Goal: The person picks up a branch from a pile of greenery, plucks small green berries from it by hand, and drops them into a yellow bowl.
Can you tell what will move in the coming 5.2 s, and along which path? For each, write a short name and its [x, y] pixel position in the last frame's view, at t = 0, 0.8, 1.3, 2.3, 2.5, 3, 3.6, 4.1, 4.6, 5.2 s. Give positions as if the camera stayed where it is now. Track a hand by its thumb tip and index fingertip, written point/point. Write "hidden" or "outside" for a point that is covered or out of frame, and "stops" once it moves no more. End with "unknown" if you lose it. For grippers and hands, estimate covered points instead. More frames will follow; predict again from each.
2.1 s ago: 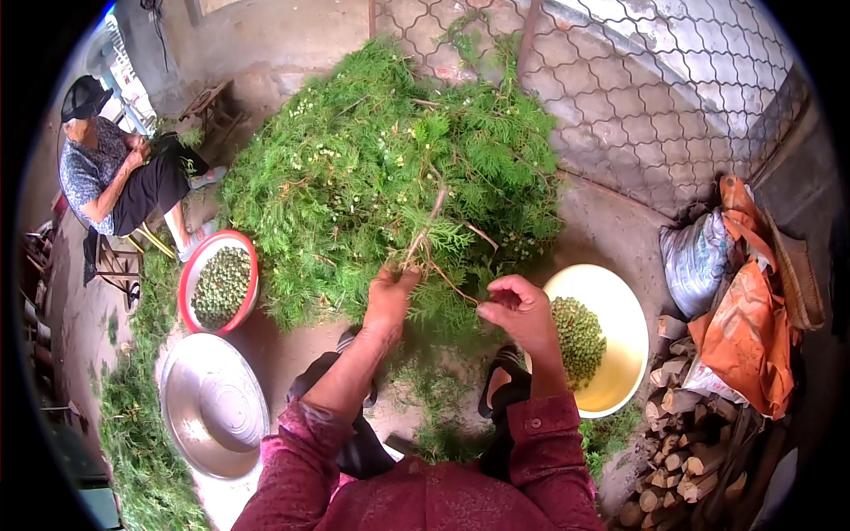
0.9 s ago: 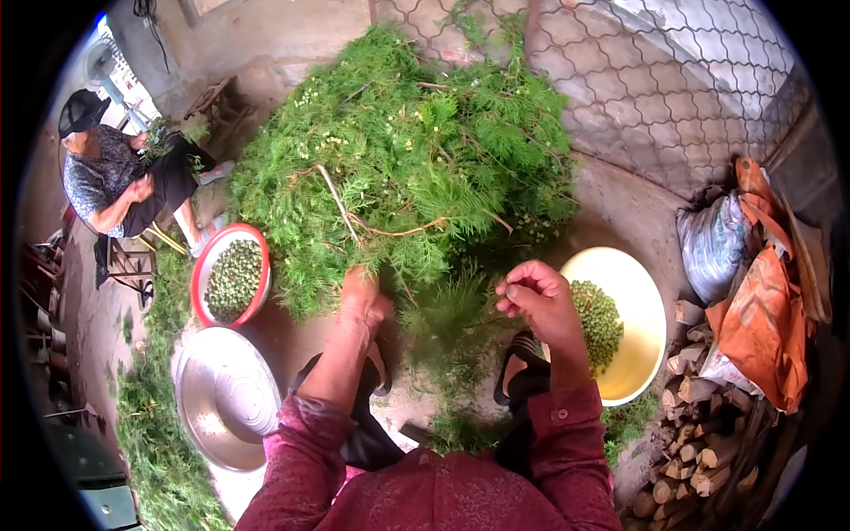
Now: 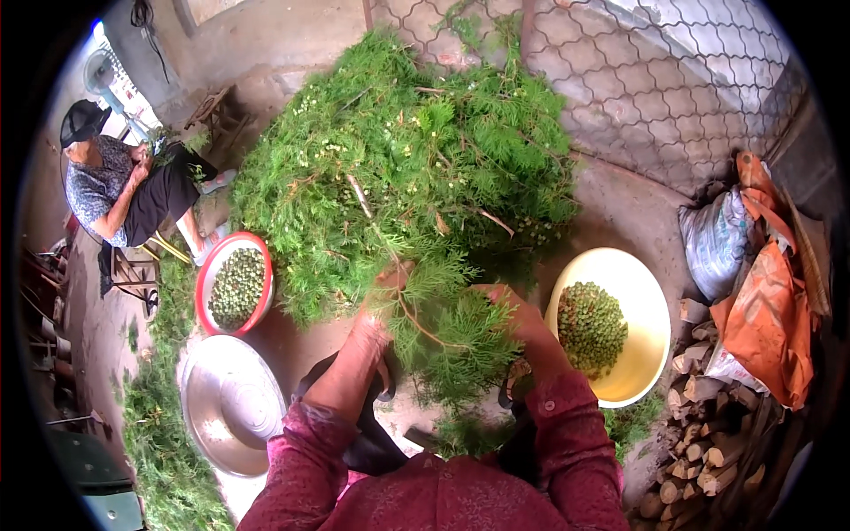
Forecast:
leafy green branch with berries: [438, 312] [444, 311] [453, 292] [467, 359] [468, 359] [469, 363] [469, 365] [469, 365] [469, 367] [462, 361]
left hand: [392, 270]/[409, 260] [369, 431]/[413, 394] [466, 366]/[483, 333] [456, 338]/[457, 330] [451, 334]/[455, 332] [441, 319]/[446, 311] [447, 319]/[449, 312] [456, 332]/[463, 318] [459, 332]/[466, 320] [445, 323]/[447, 319]
right hand: [472, 326]/[460, 296] [495, 307]/[501, 318] [492, 309]/[496, 318] [492, 293]/[486, 298] [512, 275]/[503, 271] [495, 316]/[496, 312] [477, 329]/[478, 313] [481, 309]/[479, 307] [480, 310]/[480, 304] [499, 320]/[495, 318]

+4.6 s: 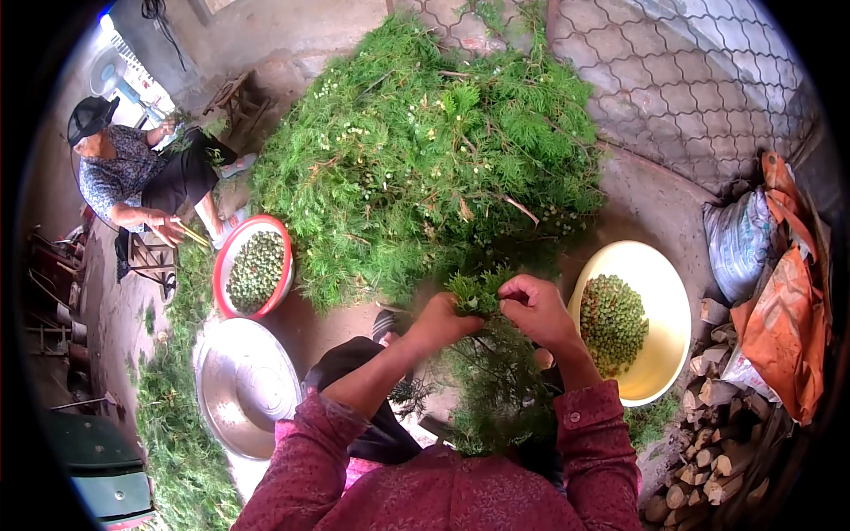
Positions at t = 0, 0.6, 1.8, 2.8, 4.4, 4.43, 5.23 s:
leafy green branch with berries: [489, 358] [482, 351] [483, 345] [490, 394] [492, 376] [493, 373] [473, 331]
left hand: [480, 322]/[488, 310] [466, 313]/[469, 309] [481, 324]/[486, 312] [438, 383]/[448, 373] [442, 375]/[448, 370] [442, 375]/[449, 371] [398, 336]/[402, 322]
right hand: [503, 301]/[503, 295] [523, 312]/[518, 310] [542, 281]/[538, 275] [463, 402]/[463, 398] [449, 389]/[459, 382] [448, 389]/[459, 382] [675, 337]/[704, 326]

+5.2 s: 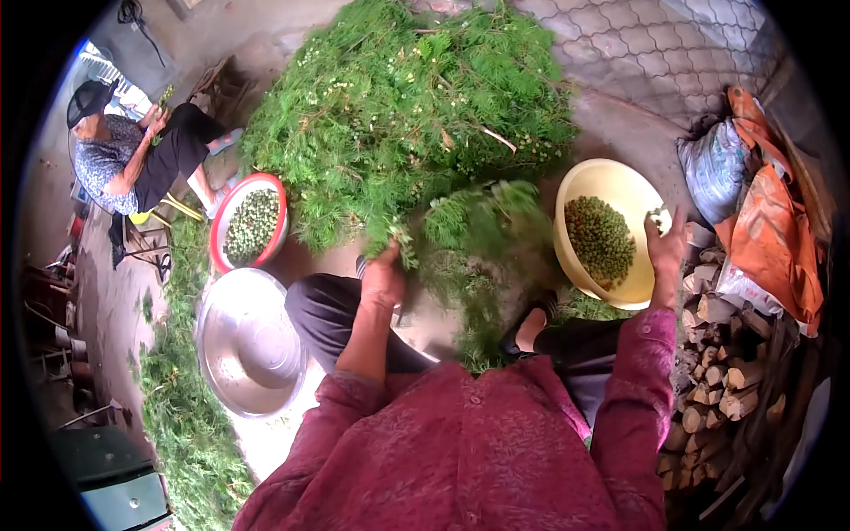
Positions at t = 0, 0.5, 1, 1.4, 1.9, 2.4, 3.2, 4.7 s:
leafy green branch with berries: [465, 232] [423, 193] [388, 169] [396, 175] [424, 191] [475, 234] [479, 265] [480, 271]
left hand: [394, 243]/[397, 232] [348, 231]/[352, 218] [294, 221]/[297, 204] [299, 220]/[301, 206] [326, 212]/[325, 200] [408, 227]/[408, 219] [444, 246]/[443, 232] [442, 249]/[442, 237]
right hand: [656, 218]/[681, 206] [607, 291]/[601, 293] [607, 296]/[602, 296] [602, 298]/[598, 299] [596, 296]/[593, 298] [565, 280]/[561, 276] [454, 250]/[464, 228] [450, 263]/[458, 253]

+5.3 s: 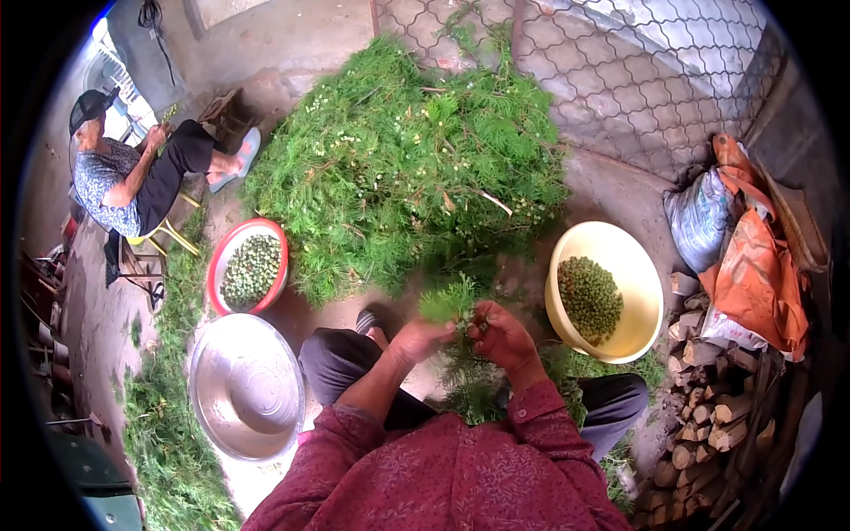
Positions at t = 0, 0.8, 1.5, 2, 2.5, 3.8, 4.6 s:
leafy green branch with berries: [471, 339] [473, 341] [468, 339] [472, 328] [470, 312] [470, 340] [453, 308]
left hand: [452, 326]/[453, 312] [452, 325]/[453, 319] [452, 322]/[451, 310] [436, 303]/[439, 295] [432, 292]/[429, 286] [463, 320]/[460, 317] [418, 280]/[401, 268]
right hand: [492, 318]/[484, 309] [471, 316]/[467, 309] [467, 315]/[463, 324] [566, 273]/[565, 267] [604, 294]/[603, 290] [493, 316]/[492, 308] [662, 265]/[667, 255]

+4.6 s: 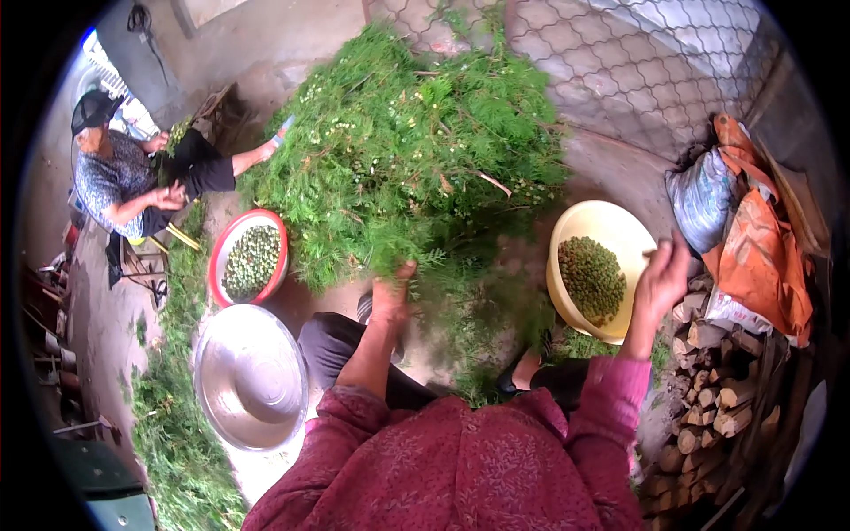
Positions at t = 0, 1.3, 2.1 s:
leafy green branch with berries: [452, 289] [516, 294] [499, 300]
left hand: [414, 262]/[398, 251] [462, 370]/[483, 349] [500, 356]/[502, 320]
right hand: [664, 242]/[669, 232] [500, 296]/[495, 291] [460, 352]/[455, 338]

